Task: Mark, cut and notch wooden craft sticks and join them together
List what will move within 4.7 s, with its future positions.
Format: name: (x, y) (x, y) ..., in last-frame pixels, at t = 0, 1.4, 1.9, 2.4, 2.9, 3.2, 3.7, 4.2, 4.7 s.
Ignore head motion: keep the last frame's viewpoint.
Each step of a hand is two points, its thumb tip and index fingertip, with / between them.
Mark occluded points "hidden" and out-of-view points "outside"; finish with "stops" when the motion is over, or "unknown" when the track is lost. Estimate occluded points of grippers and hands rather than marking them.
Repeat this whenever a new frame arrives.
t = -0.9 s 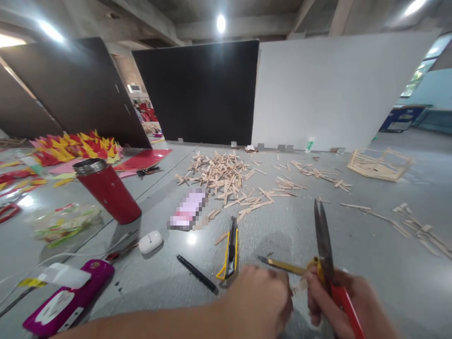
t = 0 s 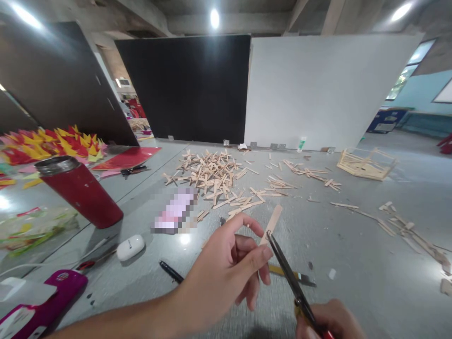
wooden craft stick: (270, 228) (295, 273) (298, 266) (246, 246) (236, 253) (245, 261) (248, 263) (254, 256) (258, 261)
slim yellow craft knife: (288, 274) (288, 274) (288, 274) (288, 274) (278, 253) (265, 271) (273, 266) (261, 279) (261, 280)
large yellow and black box cutter: (213, 252) (213, 252) (213, 252) (213, 252) (212, 263) (219, 251) (222, 245) stops
left hand: (275, 243)/(263, 241) (290, 290)/(285, 319) (292, 266)/(282, 303) (243, 244)/(238, 258) (238, 250)/(227, 263) (244, 256)/(236, 263) (262, 266)/(249, 258) (257, 264)/(252, 283) (256, 270)/(251, 297)

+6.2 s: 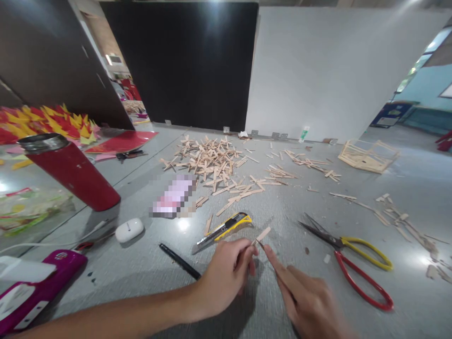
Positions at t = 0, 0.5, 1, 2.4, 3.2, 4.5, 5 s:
wooden craft stick: (259, 238) (257, 245) (254, 244) (250, 221) (263, 262) hidden (261, 273)
slim yellow craft knife: (266, 252) (263, 256) (265, 265) (279, 252) (298, 252) hidden hidden
left hand: (257, 246)/(254, 270) (242, 269)/(246, 271) (246, 258)/(243, 267) (246, 223)/(238, 243) (268, 268)/(265, 273) (252, 284)/(256, 279) (256, 281)/(256, 280)
right hand: (285, 276)/(271, 245) (281, 283)/(256, 248) (261, 260)/(250, 253) (276, 254)/(269, 244) (278, 253)/(278, 266) unknown

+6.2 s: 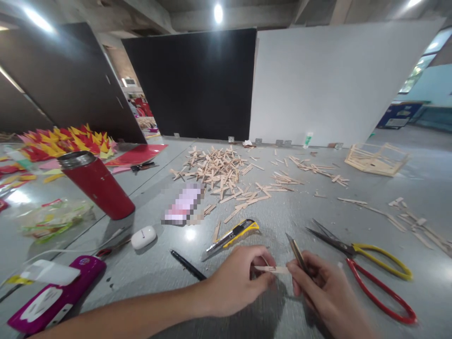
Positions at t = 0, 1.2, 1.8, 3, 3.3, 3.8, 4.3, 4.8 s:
wooden craft stick: (272, 269) (281, 271) (271, 287) (267, 245) stops
slim yellow craft knife: (299, 257) (299, 258) (312, 251) (288, 268) stops
left hand: (273, 279)/(276, 279) (273, 280)/(272, 276) (275, 277)/(275, 294) (267, 261)/(266, 275) (269, 261)/(267, 273) (269, 262)/(266, 277) (269, 264)/(269, 274) (267, 263)/(263, 283)
right hand: (285, 260)/(295, 289) (283, 265)/(286, 283) (292, 252)/(300, 274) (289, 273)/(275, 254) (288, 273)/(274, 255) stops

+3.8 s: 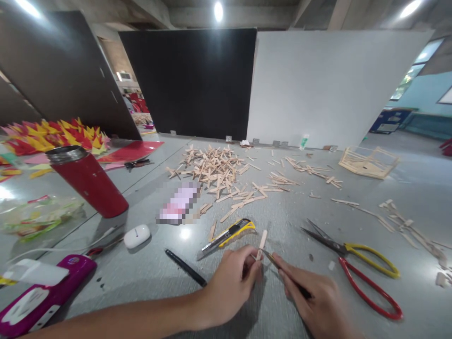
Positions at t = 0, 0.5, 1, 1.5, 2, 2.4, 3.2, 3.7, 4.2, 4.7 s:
wooden craft stick: (261, 247) (262, 247) (263, 246) (263, 246) (265, 246) (266, 245) (255, 231) (256, 234) (257, 234) (250, 223)
slim yellow craft knife: (281, 269) (282, 269) (283, 269) (283, 267) (283, 266) (280, 266) (282, 256) (282, 259) (281, 263) (286, 252)
left hand: (265, 261)/(262, 275) (264, 263)/(265, 272) (262, 262)/(259, 281) (271, 255)/(266, 267) (274, 255)/(267, 268) (273, 252)/(265, 265) (254, 228)/(249, 244) (254, 230)/(251, 237) (253, 233)/(253, 240) (248, 225)/(249, 233)
right hand: (283, 274)/(269, 256) (283, 272)/(268, 257) (285, 272)/(270, 256) (280, 269)/(267, 255) (280, 267)/(266, 257) (279, 265)/(266, 256) (286, 265)/(273, 249) (285, 265)/(271, 251) (285, 267)/(270, 252) (291, 266)/(283, 237)

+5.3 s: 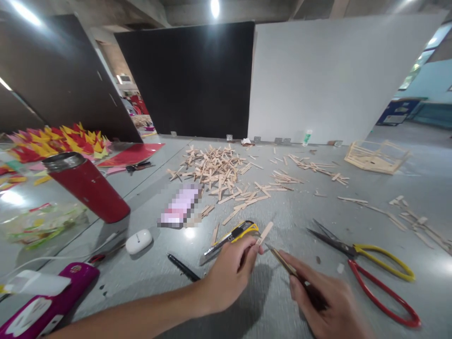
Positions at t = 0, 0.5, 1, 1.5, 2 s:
wooden craft stick: (263, 236) (267, 244) (267, 245) (267, 247) (268, 251)
slim yellow craft knife: (289, 268) (288, 273) (284, 270) (285, 272) (282, 277)
black pen: (186, 270) (192, 269) (194, 268) stops
left hand: (261, 245)/(263, 260) (262, 257)/(262, 272) (259, 260)/(263, 271) (257, 265)/(263, 270) (253, 271)/(259, 278)
right hand: (293, 279)/(277, 255) (290, 282)/(272, 257) (286, 275)/(272, 258) (285, 277)/(272, 261) (284, 283)/(271, 265)

